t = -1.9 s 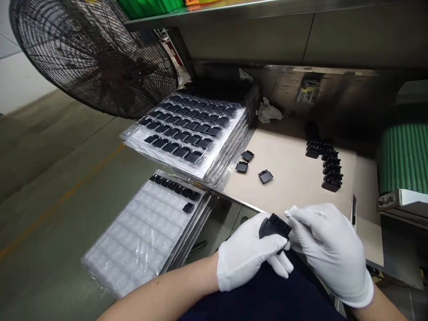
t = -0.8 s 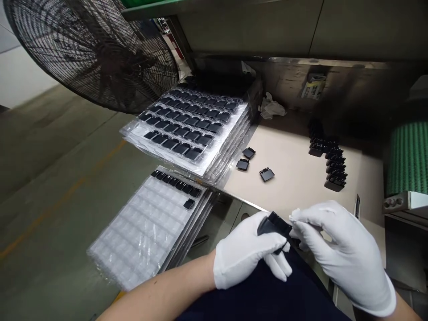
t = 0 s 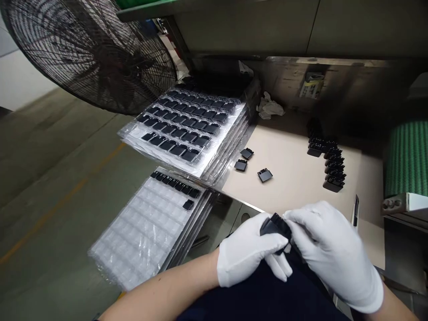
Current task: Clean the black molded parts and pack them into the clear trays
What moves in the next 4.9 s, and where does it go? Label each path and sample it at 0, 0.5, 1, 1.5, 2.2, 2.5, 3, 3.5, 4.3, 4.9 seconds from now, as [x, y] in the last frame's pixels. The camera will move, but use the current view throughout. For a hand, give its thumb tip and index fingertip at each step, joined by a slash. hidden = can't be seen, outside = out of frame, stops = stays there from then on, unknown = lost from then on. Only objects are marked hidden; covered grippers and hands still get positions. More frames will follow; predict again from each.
black molded part: [276, 230] [277, 226] [279, 224] [279, 225] [282, 225] [273, 225] [263, 236] [198, 227] [135, 211] [123, 212]
white wiping cloth: [287, 218] [284, 220] [286, 221] [286, 221] [308, 215] [294, 201] stops
left hand: [291, 239]/[288, 242] [295, 234]/[290, 237] [297, 233]/[292, 238] [296, 234]/[293, 238] [283, 215]/[295, 236] [261, 203]/[286, 226] [252, 214]/[271, 223] [184, 212]/[225, 211] [137, 199]/[152, 197] [125, 198]/[161, 191]
right hand: [292, 222]/[288, 222] [293, 224]/[287, 226] [295, 219]/[290, 224] [294, 220]/[289, 224] [318, 194]/[313, 199] [314, 189]/[313, 178] [271, 228]/[273, 242] [216, 226]/[223, 239] [152, 206]/[157, 217] [118, 204]/[133, 210]

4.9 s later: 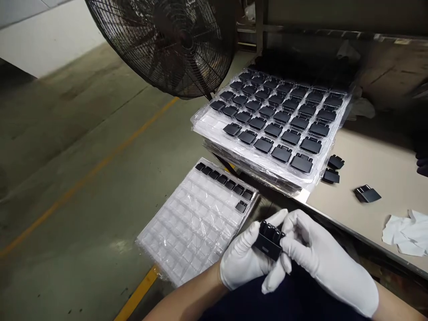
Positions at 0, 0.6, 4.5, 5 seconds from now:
black molded part: [269, 241] [267, 236] [234, 201] [234, 201]
black molded part: [366, 194] [366, 194] [315, 248] [321, 253]
left hand: [255, 217]/[288, 210] [255, 210]/[295, 216] [326, 249]/[320, 244] [327, 251]/[321, 245]
right hand: [277, 234]/[290, 243] [294, 215]/[294, 224] unknown

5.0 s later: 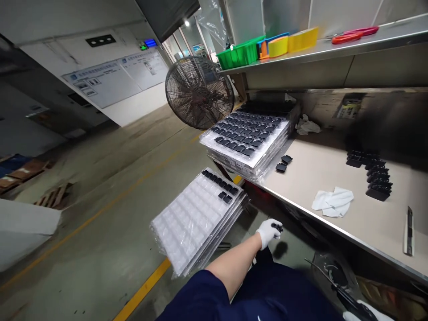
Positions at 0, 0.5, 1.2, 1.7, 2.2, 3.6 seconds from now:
black molded part: [277, 228] [278, 226] [282, 221] [279, 218] [321, 196] [298, 164]
white wiping cloth: [332, 202] [332, 202] [332, 202] [332, 202] [332, 202] [311, 177]
black air blow gun: hidden hidden [352, 301] [353, 297] [424, 305] hidden
left hand: [283, 228]/[282, 226] [284, 225]/[283, 222] [277, 222]/[285, 218] [280, 223]/[286, 221] [321, 200]/[330, 196] [306, 160]/[310, 168]

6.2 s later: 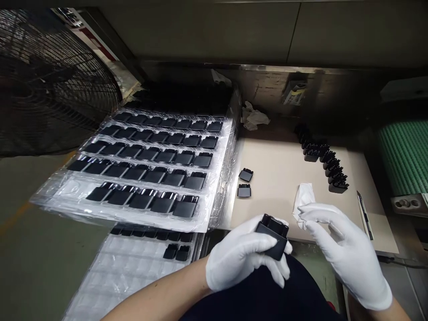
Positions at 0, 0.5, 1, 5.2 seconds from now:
black molded part: [272, 237] [266, 232] [265, 239] [54, 250]
left hand: [279, 240]/[281, 234] [266, 225]/[279, 218] [253, 220]/[286, 222] [12, 273]/[68, 228]
right hand: [305, 223]/[303, 224] [279, 237]/[286, 250] [294, 245]/[296, 259] unknown

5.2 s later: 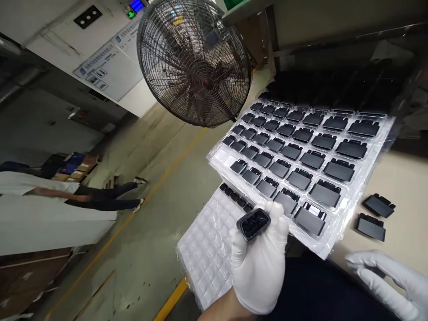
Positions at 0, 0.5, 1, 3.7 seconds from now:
black molded part: [253, 224] [258, 257] [286, 318] hidden
left hand: [236, 228]/[259, 208] [239, 258]/[264, 242] outside/[292, 311] unknown

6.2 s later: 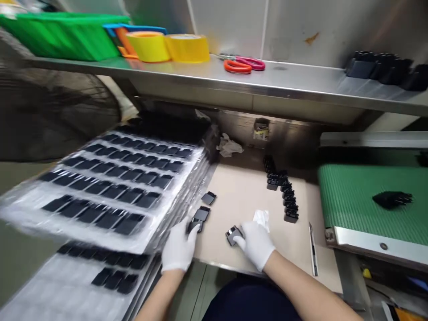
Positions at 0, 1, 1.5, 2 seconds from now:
black molded part: [194, 226] [205, 227] hidden hidden
black molded part: [291, 217] [293, 235] outside hidden
left hand: [199, 227]/[195, 218] [280, 188]/[275, 189] unknown

